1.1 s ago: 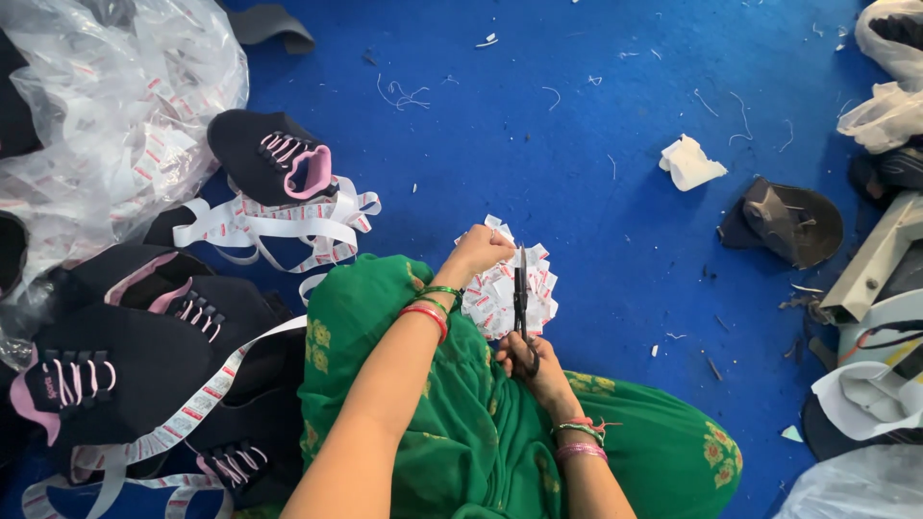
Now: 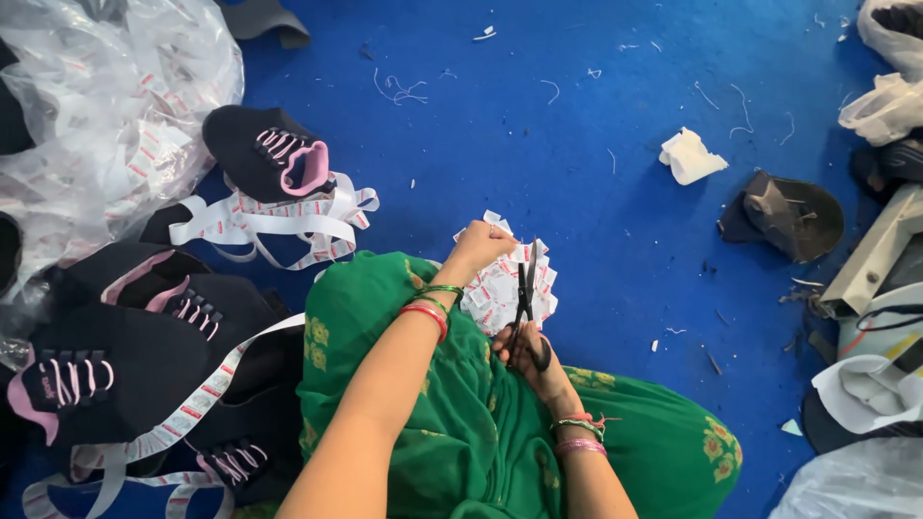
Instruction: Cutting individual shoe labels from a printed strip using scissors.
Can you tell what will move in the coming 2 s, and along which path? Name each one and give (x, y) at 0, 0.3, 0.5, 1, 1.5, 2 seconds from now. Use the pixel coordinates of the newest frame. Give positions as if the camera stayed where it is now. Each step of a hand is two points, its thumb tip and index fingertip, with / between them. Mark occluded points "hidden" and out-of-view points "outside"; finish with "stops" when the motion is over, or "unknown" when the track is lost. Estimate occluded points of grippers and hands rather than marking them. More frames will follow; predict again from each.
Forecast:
black scissors: (524, 301) (525, 298) (530, 298) (552, 300) (523, 298) (560, 296)
short white printed label strip: (521, 254) (520, 255) (521, 254) (521, 253) (522, 255) (528, 313)
left hand: (512, 246)/(514, 245) (514, 248)/(517, 247) (517, 251)/(518, 250) (515, 253)/(519, 249) (518, 251)/(515, 248) (532, 305)/(533, 307)
right hand: (532, 322)/(502, 335) (520, 329)/(506, 339) (519, 328)/(511, 341) (560, 315)/(523, 325) (517, 330)/(502, 342) (541, 320)/(531, 326)

